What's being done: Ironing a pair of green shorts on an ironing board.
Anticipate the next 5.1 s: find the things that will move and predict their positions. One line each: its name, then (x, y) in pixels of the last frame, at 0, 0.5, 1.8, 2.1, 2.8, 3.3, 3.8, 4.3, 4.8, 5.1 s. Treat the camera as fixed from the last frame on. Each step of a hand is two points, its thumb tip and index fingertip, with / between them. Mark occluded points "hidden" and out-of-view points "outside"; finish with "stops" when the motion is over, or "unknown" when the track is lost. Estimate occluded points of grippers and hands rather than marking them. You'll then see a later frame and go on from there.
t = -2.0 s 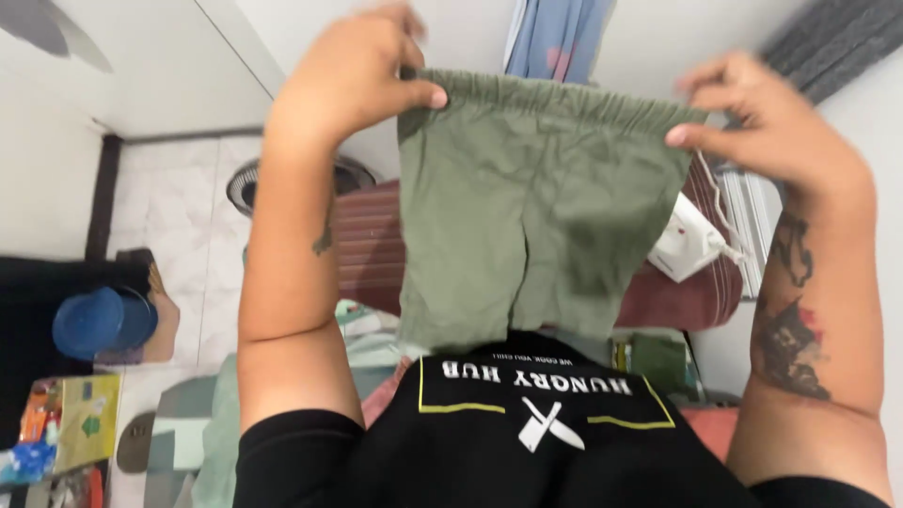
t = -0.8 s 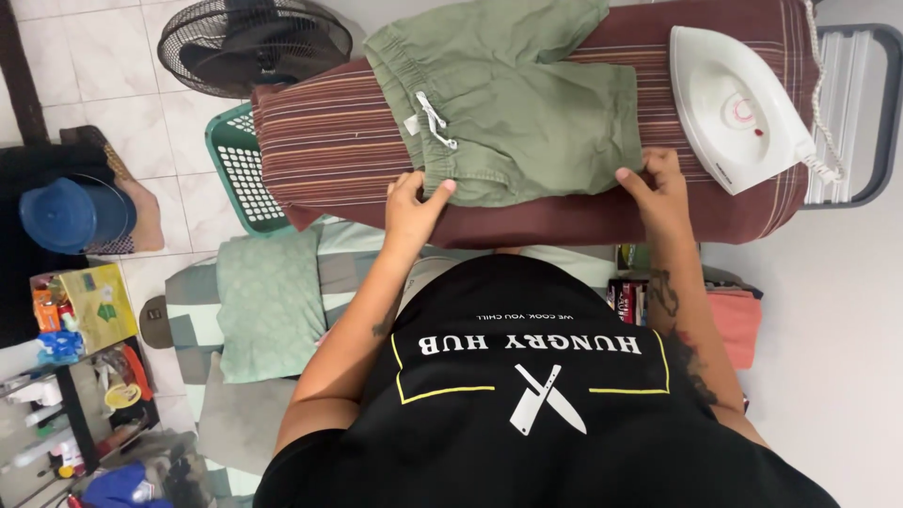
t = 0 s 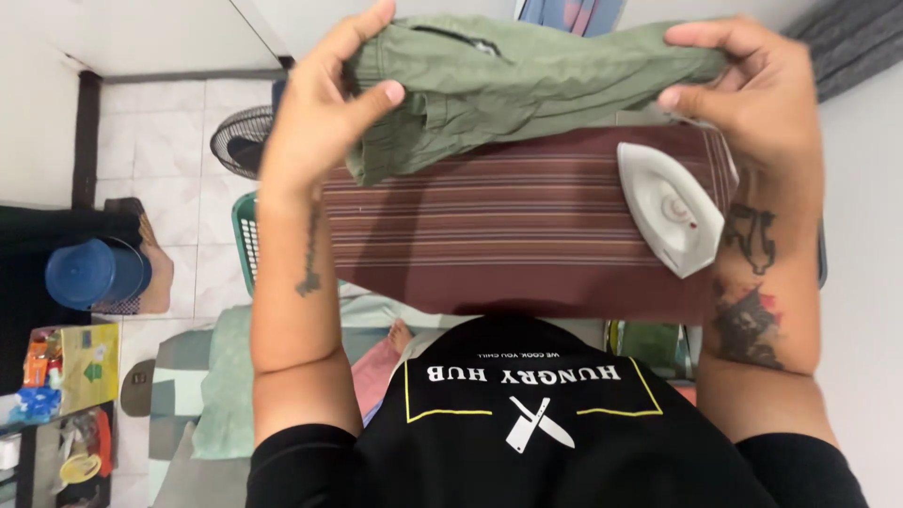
green shorts: (522, 82) hidden (469, 181) (472, 177) (461, 182) (456, 177) (451, 181) (442, 184) (447, 171) (442, 178)
white clothes iron: (672, 209) (672, 209) (672, 209) (672, 209) (580, 201) (491, 221) (516, 215) (496, 216) (457, 216) (485, 211)

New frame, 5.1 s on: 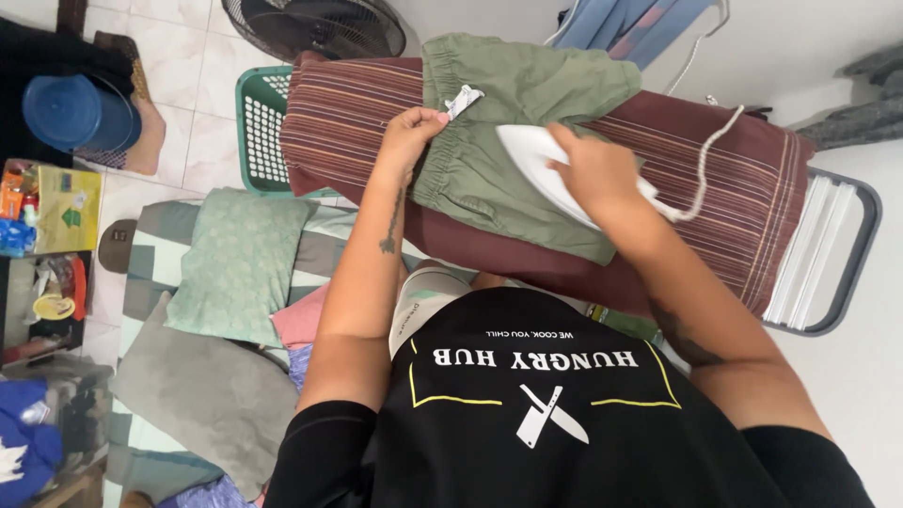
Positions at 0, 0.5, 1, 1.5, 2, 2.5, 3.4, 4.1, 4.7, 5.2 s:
green shorts: (511, 116) (520, 121) (521, 114) (518, 126) (517, 116) (517, 106) (539, 135) (563, 146) stops
white clothes iron: (567, 169) (556, 174) (539, 166) (589, 185) (553, 167) (521, 159) (646, 195) (652, 201) (661, 204) (656, 195)
left hand: (447, 118)/(445, 118) (447, 124)/(446, 121) (442, 122)/(441, 121) (442, 122)/(441, 121) (441, 123)/(440, 121) (437, 119)/(437, 120) (448, 120)/(436, 127) (602, 73)/(598, 56) (566, 69)/(552, 38) (567, 74)/(553, 42)
right hand: (548, 161)/(551, 130) (531, 177)/(524, 141) (516, 165)/(512, 130) (568, 173)/(570, 141) (540, 160)/(542, 129) (508, 155)/(518, 128) (627, 189)/(637, 154) (633, 201)/(643, 165) (646, 195)/(662, 169) (645, 186)/(667, 169)

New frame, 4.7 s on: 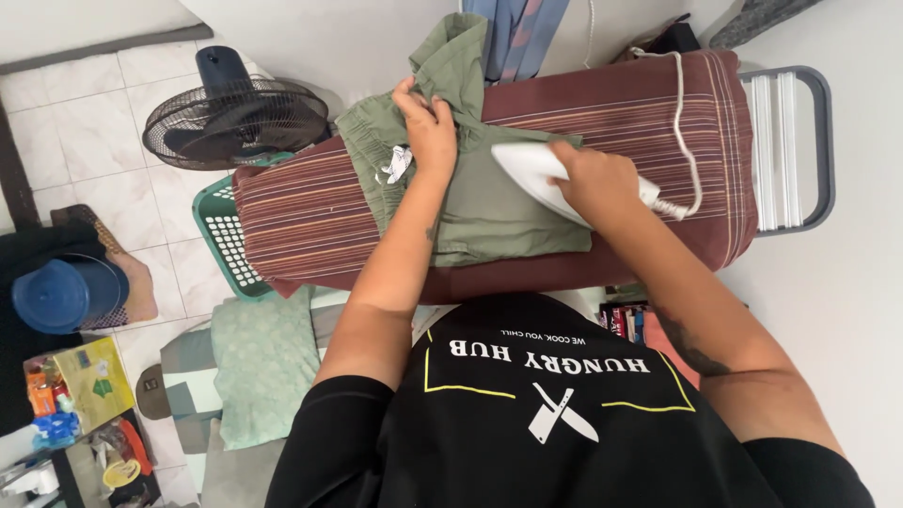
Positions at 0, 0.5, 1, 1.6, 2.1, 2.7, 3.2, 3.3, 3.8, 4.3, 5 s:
green shorts: (468, 167) (467, 169) (468, 170) (469, 170) (471, 173) (473, 182) (474, 185) (474, 185) (473, 185) (470, 185) (439, 190)
white clothes iron: (567, 181) (561, 175) (558, 174) (553, 173) (550, 172) (568, 186) (564, 181) (583, 187) (580, 185) (558, 178) (544, 193)
left hand: (436, 98)/(409, 79) (438, 102)/(411, 82) (438, 104)/(412, 83) (445, 105)/(431, 87) (472, 118)/(467, 113) (470, 122)/(462, 118) (477, 123)/(460, 117) (475, 125)/(461, 118) (477, 125)/(460, 125) (476, 126)/(467, 122) (378, 206)/(347, 202)
right hand: (546, 181)/(548, 153) (543, 172)/(554, 150) (547, 170)/(559, 146) (538, 166)/(553, 145) (536, 166)/(551, 147) (555, 179)/(565, 160) (552, 171)/(565, 143) (565, 178)/(580, 159) (564, 177)/(579, 155) (547, 172)/(565, 150) (531, 201)/(518, 171)

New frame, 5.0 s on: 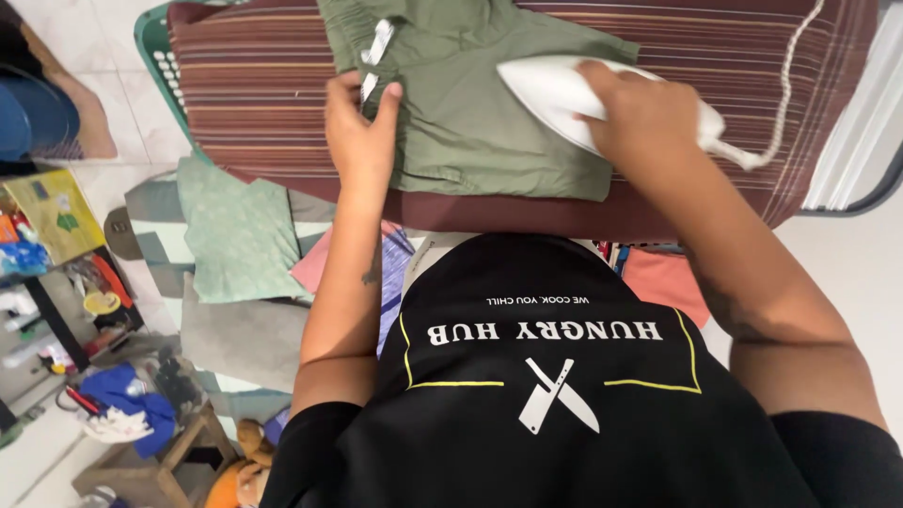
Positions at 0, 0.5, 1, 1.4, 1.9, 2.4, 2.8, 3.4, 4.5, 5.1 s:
green shorts: (473, 78) (455, 77) (456, 73) (460, 61) (458, 68) (461, 68) (457, 62) (456, 55) (452, 62) (462, 61)
white clothes iron: (610, 107) (558, 109) (565, 125) (508, 106) (532, 116) (525, 119) (541, 113) (494, 112) (577, 109) (589, 127)
left hand: (391, 87)/(353, 74) (382, 85)/(377, 102) (377, 100)/(360, 105) (381, 133)/(373, 139) (379, 124)/(379, 120) (379, 125)/(364, 127) (375, 128)/(362, 129) (373, 128)/(361, 131) (367, 91)/(354, 100) (377, 108)/(365, 111)
right hand: (588, 114)/(584, 69) (532, 147)/(509, 108) (542, 142)/(526, 106) (489, 128)/(478, 99) (515, 140)/(492, 110) (502, 146)/(485, 120) (515, 128)/(513, 96) (468, 136)/(467, 109) (550, 124)/(549, 89) (562, 136)/(572, 95)

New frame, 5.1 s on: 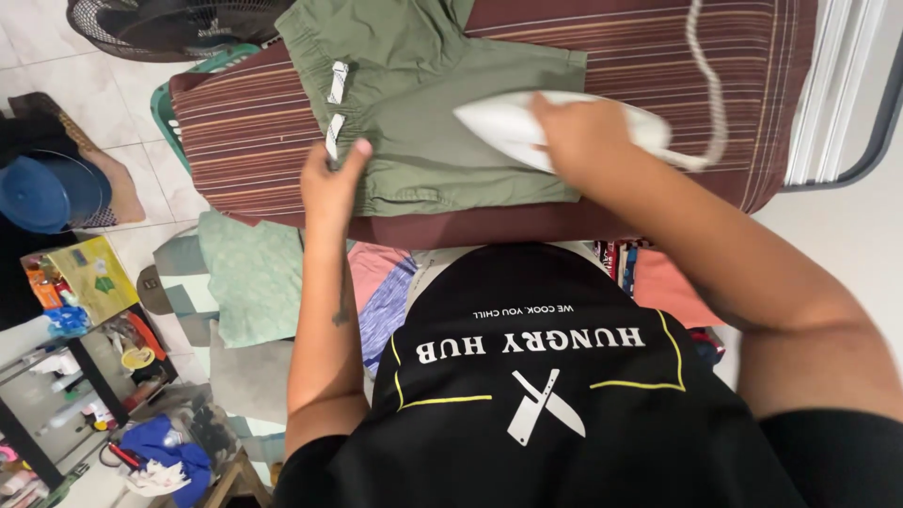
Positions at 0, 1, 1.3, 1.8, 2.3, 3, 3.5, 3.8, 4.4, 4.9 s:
green shorts: (430, 85) (444, 89) (444, 92) (441, 97) (439, 96) (444, 102) (449, 117) (446, 148) (424, 159) (430, 157)
white clothes iron: (562, 131) (650, 185) (596, 185) (571, 180) (534, 174) (561, 182) (578, 181) (578, 172) (564, 158) (566, 152)
left hand: (355, 141)/(346, 145) (383, 196)/(384, 184) (381, 205)/(383, 193) (365, 201)/(372, 176) (405, 215)/(388, 201) (409, 190)/(405, 190) (396, 197)/(398, 182) (393, 194)/(390, 182) (382, 217)/(367, 198) (364, 155)/(357, 147)
right hand: (537, 143)/(540, 102) (643, 211)/(625, 180) (592, 211)/(575, 182) (566, 202)/(551, 178) (531, 197)/(511, 172) (554, 203)/(535, 181) (574, 200)/(555, 179) (574, 191)/(563, 169) (567, 181)/(550, 161) (569, 161)/(559, 144)

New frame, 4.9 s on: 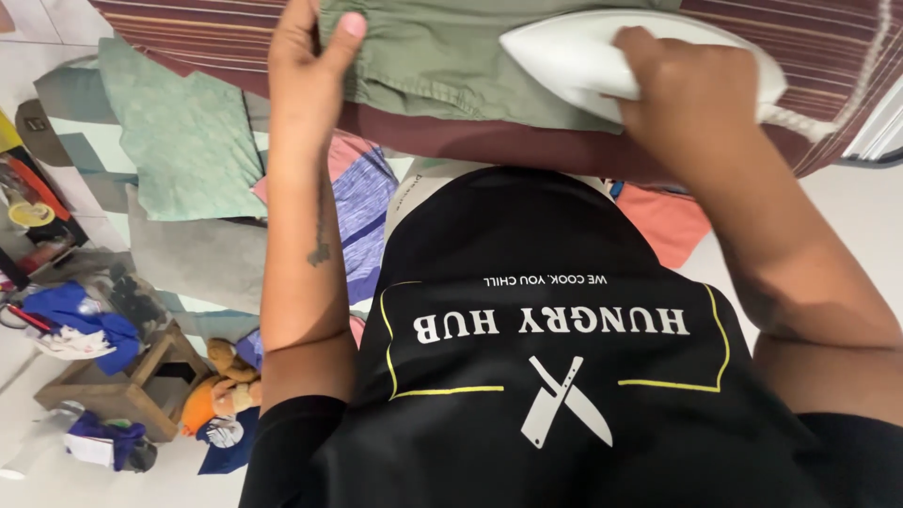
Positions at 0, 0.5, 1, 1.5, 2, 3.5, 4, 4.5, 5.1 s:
green shorts: (451, 42) (408, 46) (430, 53) (408, 56) (401, 49) outside outside outside outside
white clothes iron: (638, 68) (566, 56) (606, 67) (566, 68) (558, 73) (601, 60) (612, 67) (659, 67) (647, 28)
left hand: (362, 21)/(351, 6) (356, 21)/outside (350, 21)/(348, 23) (350, 21)/(345, 45) (350, 30)/(344, 29) outside (329, 12)/outside outside outside
right hand: (636, 82)/(634, 55) (568, 85)/(558, 55) (597, 101)/(571, 65) (564, 98)/(537, 57) (556, 105)/(527, 63) (548, 70)/(541, 50) (549, 78)/(546, 65) (610, 63)/(604, 40) (597, 12)/outside

